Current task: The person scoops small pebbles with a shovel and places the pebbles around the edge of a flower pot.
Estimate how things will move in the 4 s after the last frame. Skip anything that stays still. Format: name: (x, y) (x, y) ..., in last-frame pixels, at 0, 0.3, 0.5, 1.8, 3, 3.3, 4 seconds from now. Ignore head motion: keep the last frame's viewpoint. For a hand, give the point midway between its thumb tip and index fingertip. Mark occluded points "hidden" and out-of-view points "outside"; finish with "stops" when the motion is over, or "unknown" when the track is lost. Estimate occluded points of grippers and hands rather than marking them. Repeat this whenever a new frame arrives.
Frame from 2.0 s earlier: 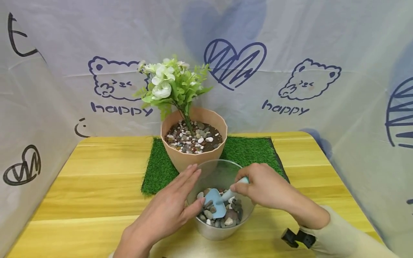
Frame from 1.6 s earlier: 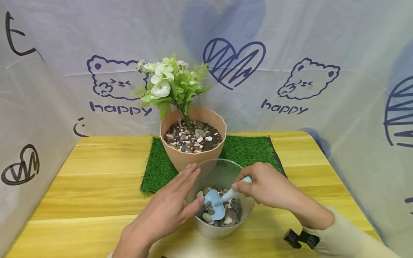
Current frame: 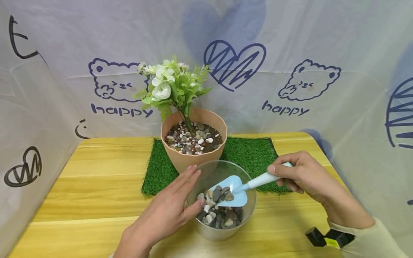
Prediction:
light blue garden shovel: (247, 186) (251, 156) (249, 139) (248, 121) (238, 114) (240, 116) (250, 145)
right hand: (265, 169) (271, 146) (267, 132) (258, 117) (247, 112) (250, 114) (266, 136)

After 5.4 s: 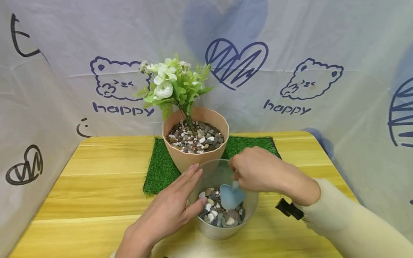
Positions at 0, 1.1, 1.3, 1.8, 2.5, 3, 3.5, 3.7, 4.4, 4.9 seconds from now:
light blue garden shovel: (235, 187) (238, 193) (238, 192) (237, 194) (236, 196) (238, 195) (232, 193) (232, 193) (248, 184) (255, 168)
large brown stone: (233, 214) (229, 217) (227, 218) (220, 221) (218, 221) (217, 221) (209, 217) (209, 217) (219, 200) (222, 176)
right hand: (234, 176) (236, 176) (239, 175) (241, 174) (241, 177) (244, 176) (242, 173) (243, 173) (262, 165) (271, 152)

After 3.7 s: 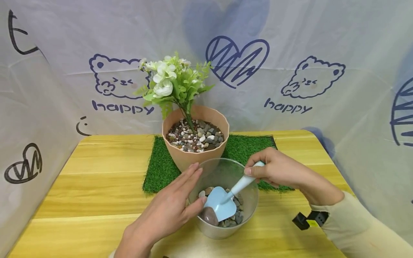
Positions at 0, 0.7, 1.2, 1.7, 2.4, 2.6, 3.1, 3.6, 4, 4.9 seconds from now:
light blue garden shovel: (232, 192) (248, 184) (255, 167) (244, 122) (233, 116) (228, 121) (217, 127) (220, 121) (247, 146) (226, 180)
large brown stone: (209, 216) (219, 200) (222, 176) (214, 123) hidden hidden hidden (207, 122) stops
right hand: (243, 172) (262, 165) (272, 151) (260, 113) (243, 113) (237, 121) (224, 125) (231, 122) (259, 142) (232, 178)

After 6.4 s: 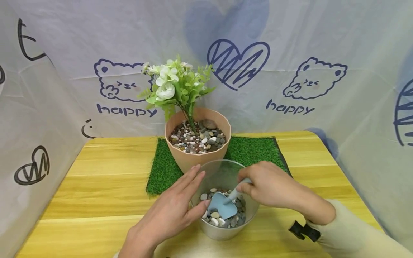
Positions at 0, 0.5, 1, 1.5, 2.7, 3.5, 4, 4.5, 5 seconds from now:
light blue garden shovel: (230, 199) (233, 201) (234, 204) (238, 201) (259, 154) (249, 127) (247, 126) (246, 126) (246, 115)
right hand: (233, 185) (236, 186) (241, 184) (251, 180) (278, 141) (260, 119) (257, 119) (257, 118) (256, 111)

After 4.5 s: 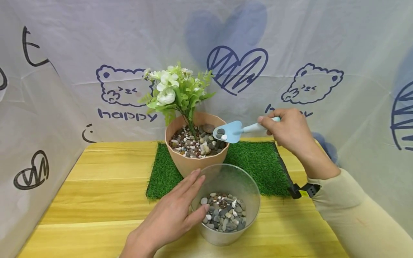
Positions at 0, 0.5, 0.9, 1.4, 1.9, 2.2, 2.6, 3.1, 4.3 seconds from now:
light blue garden shovel: (245, 130) (245, 119) (238, 118) (245, 133) (244, 179) (235, 187) (234, 190) (234, 194) (232, 200)
right hand: (256, 122) (255, 115) (246, 117) (261, 128) (249, 174) (240, 185) (238, 186) (237, 190) (234, 188)

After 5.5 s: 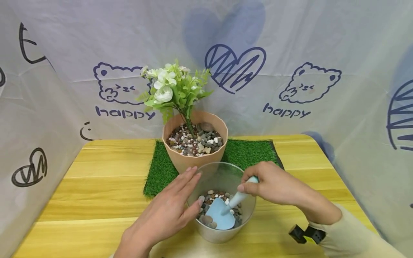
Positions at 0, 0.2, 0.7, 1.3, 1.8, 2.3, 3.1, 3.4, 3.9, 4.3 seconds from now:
light blue garden shovel: (230, 205) (231, 204) (233, 199) (245, 187) (254, 149) (249, 120) (250, 115) (249, 117) (248, 133) (236, 177)
right hand: (238, 187) (239, 185) (247, 178) (260, 167) (272, 137) (264, 110) (260, 108) (259, 109) (265, 124) (245, 168)

